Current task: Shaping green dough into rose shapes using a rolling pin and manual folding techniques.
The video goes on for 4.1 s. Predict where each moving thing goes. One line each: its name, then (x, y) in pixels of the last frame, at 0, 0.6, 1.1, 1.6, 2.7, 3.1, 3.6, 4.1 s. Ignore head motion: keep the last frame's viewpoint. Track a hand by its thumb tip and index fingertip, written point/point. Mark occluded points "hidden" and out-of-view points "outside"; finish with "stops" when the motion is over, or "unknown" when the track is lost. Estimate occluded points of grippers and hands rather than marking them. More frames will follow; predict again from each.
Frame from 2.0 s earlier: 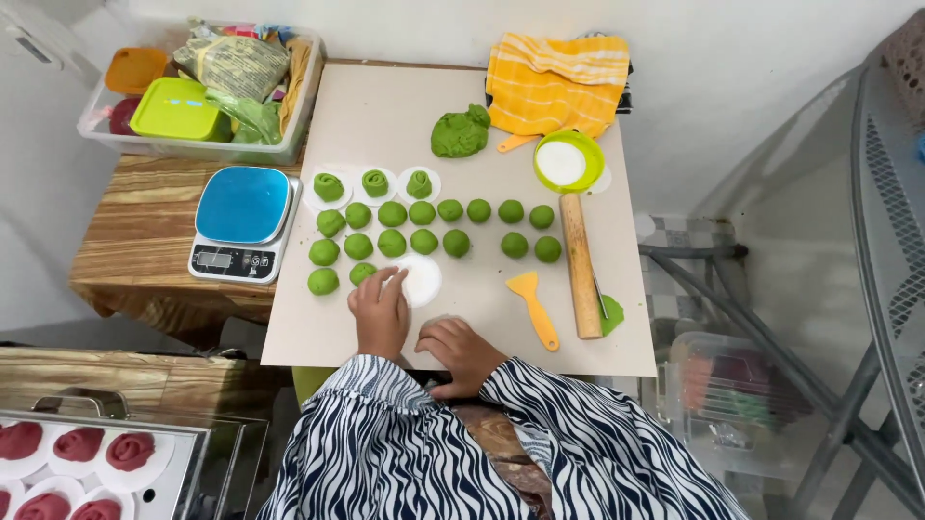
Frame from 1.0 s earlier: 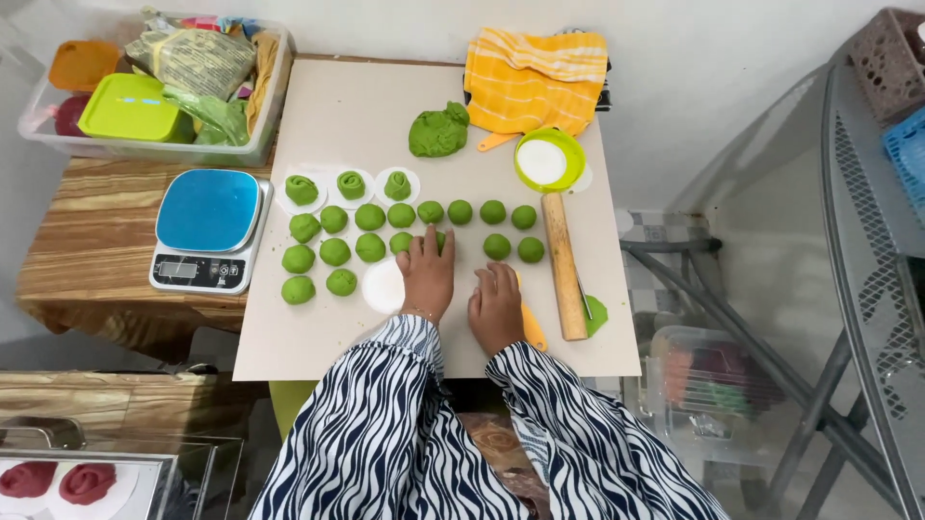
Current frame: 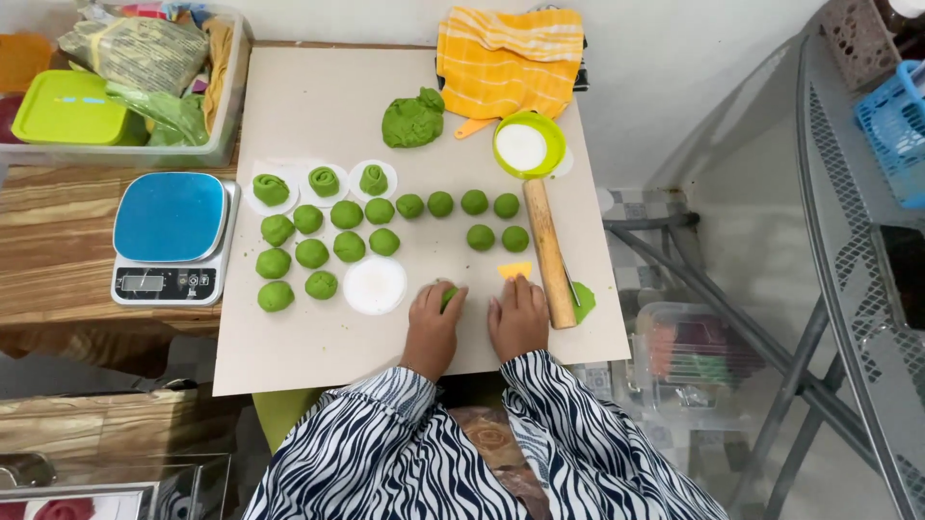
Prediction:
wooden rolling pin: (549, 253) (547, 249) (552, 225) (463, 289) (455, 292) (456, 308) (451, 295) (448, 297)
left hand: (454, 305)/(464, 290) (454, 304)/(462, 293) (457, 304)/(468, 293) (426, 300)/(428, 282) (435, 277)/(424, 282) (434, 306)/(425, 309) (437, 271)/(444, 246) (439, 270)/(436, 236)
right hand: (492, 299)/(508, 280) (541, 284)/(562, 266) (552, 283)/(577, 259) (507, 308)/(493, 279) (489, 281)/(491, 277) (488, 315)/(490, 284) (479, 259)/(483, 229) (474, 259)/(488, 223)

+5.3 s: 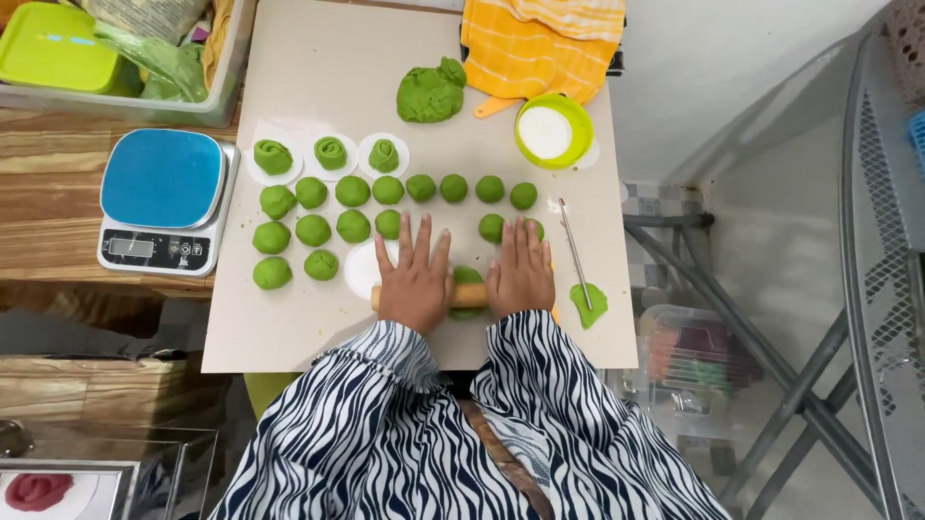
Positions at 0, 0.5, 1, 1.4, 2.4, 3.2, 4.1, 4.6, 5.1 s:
wooden rolling pin: (457, 296) (456, 307) (458, 286) (457, 310) (458, 303) (456, 305) (459, 294) (458, 270) (458, 300)
left hand: (450, 268)/(448, 234) (445, 289)/(440, 254) (441, 248)/(428, 209) (449, 300)/(438, 260) (446, 286)/(443, 255) (440, 294)/(439, 254) (441, 277)/(436, 239) (443, 237)/(443, 197) (442, 290)/(430, 252)
right hand: (494, 264)/(507, 224) (487, 288)/(493, 253) (489, 247)/(499, 211) (491, 297)/(501, 259) (493, 289)/(505, 253) (494, 296)/(503, 258) (493, 276)/(506, 238) (491, 240)/(513, 199) (490, 286)/(508, 247)

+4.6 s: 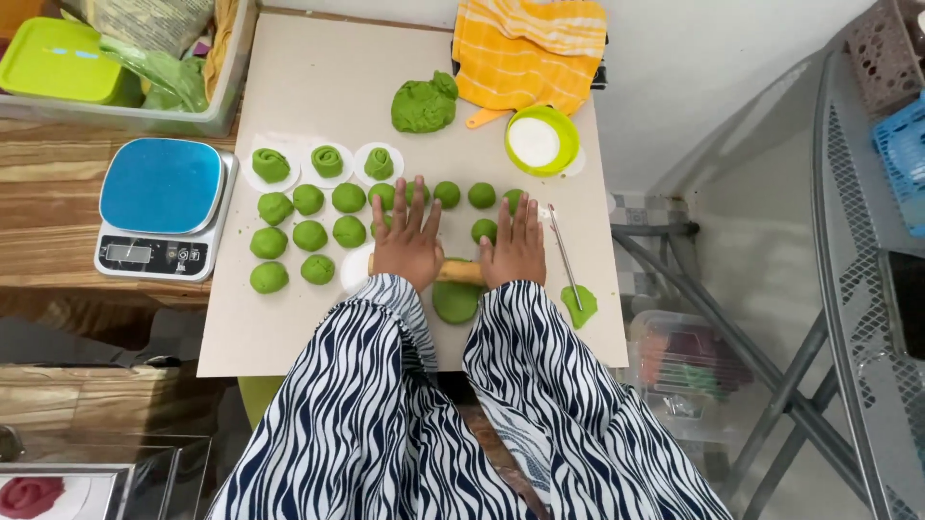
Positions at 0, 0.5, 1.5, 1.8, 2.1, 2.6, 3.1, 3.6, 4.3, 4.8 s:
wooden rolling pin: (452, 270) (452, 298) (450, 293) (448, 298) stops
left hand: (438, 237)/(437, 199) (437, 288)/(425, 252) (431, 254)/(424, 221) (431, 268)/(424, 235) (430, 277)/(426, 245) (438, 282)/(428, 248) (480, 381)/(463, 287) (452, 391)/(461, 299) (460, 336)/(461, 286) (437, 281)/(442, 269)
right hand: (483, 241)/(505, 201) (484, 286)/(500, 247) (486, 256)/(498, 219) (486, 264)/(497, 227) (486, 270)/(497, 234) (485, 267)/(495, 231) (484, 267)/(494, 231) (487, 275)/(497, 240) (484, 264)/(496, 225) (485, 269)/(495, 231)

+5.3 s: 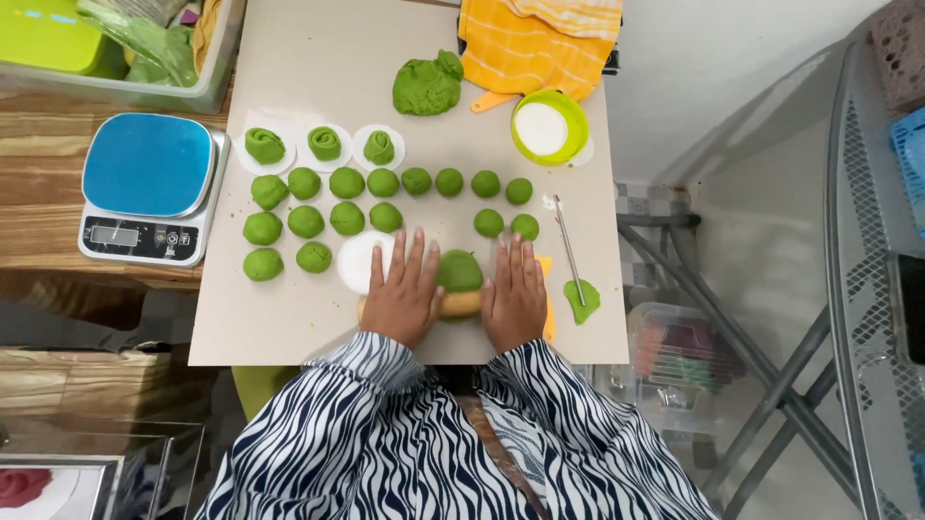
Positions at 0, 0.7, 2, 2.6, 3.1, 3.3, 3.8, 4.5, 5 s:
wooden rolling pin: (445, 305) (445, 304) (444, 291) (449, 274) (447, 293) (448, 275) (448, 292) (448, 285) (448, 271)
left hand: (444, 286)/(439, 246) (441, 282)/(438, 243) (428, 278)/(421, 237) (427, 246)/(424, 200) (429, 267)/(423, 231) (428, 238)/(422, 204) (427, 272)/(421, 232) (428, 262)/(421, 225) (425, 233)/(420, 197)
right hand: (488, 282)/(501, 245) (490, 284)/(504, 251) (479, 274)/(496, 236) (486, 231)/(503, 192) (480, 272)/(494, 234) (482, 239)/(498, 199) (485, 273)/(495, 235) (484, 259)/(496, 223) (480, 237)/(496, 199)

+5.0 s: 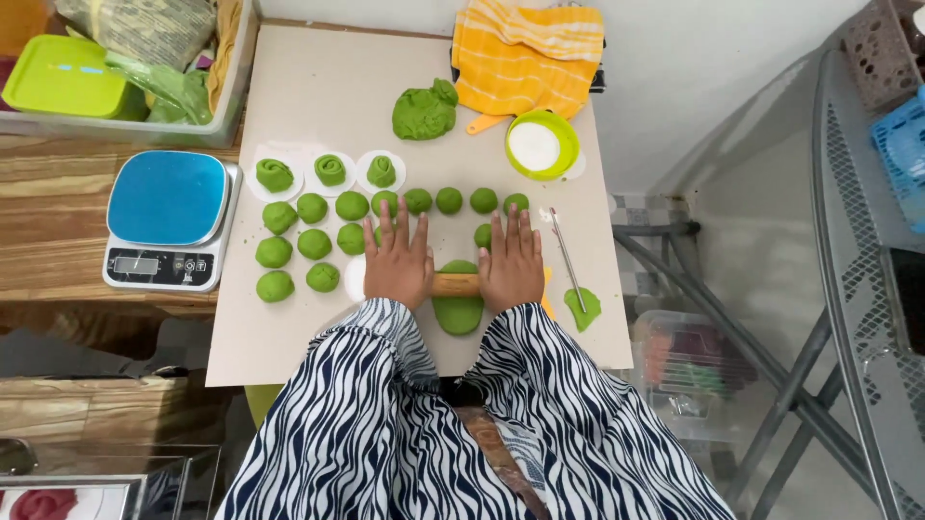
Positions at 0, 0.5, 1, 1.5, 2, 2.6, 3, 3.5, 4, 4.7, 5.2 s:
wooden rolling pin: (452, 285) (449, 319) (553, 255) (563, 265) stops
left hand: (429, 249)/(424, 215) (436, 325)/(429, 287) (490, 339)/(494, 297) (489, 334)/(490, 295) (486, 332)/(483, 298) (458, 323)/(451, 291) (463, 321)/(432, 276) (434, 297)/(428, 282) (435, 292)/(429, 285) (457, 303)/(449, 269) (457, 307)/(441, 266)
right hand: (482, 251)/(495, 214) (474, 332)/(480, 301) (555, 302)/(576, 292) (559, 298)/(583, 292) (547, 299)/(576, 283) (452, 284)/(449, 258) (469, 291)/(460, 283) (502, 292)/(498, 279) (487, 290)/(491, 274) (471, 304)/(480, 269) (457, 312)/(465, 269)

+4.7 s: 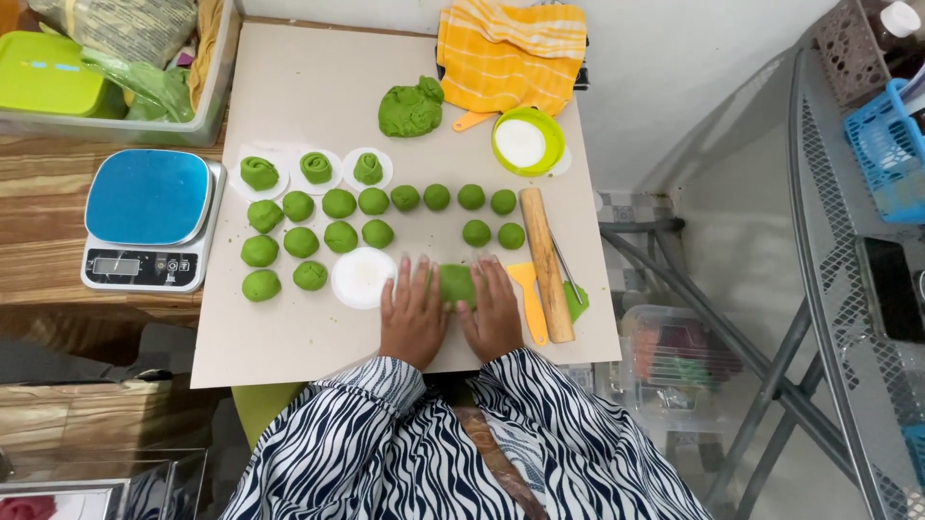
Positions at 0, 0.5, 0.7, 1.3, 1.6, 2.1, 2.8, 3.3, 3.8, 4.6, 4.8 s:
left hand: (447, 300)/(438, 266) (446, 305)/(430, 264) (448, 307)/(434, 270) (448, 309)/(440, 275) (471, 333)/(471, 312) (476, 334)/(473, 300) (477, 335)/(472, 296) stops
right hand: (461, 301)/(469, 266) (446, 309)/(454, 266) (442, 309)/(453, 268) (448, 303)/(455, 271) (471, 297)/(475, 291) (475, 326)/(479, 294) (478, 325)/(478, 295) (478, 327)/(477, 297) (477, 327)/(476, 298) (538, 297)/(558, 282) (539, 297)/(558, 280)

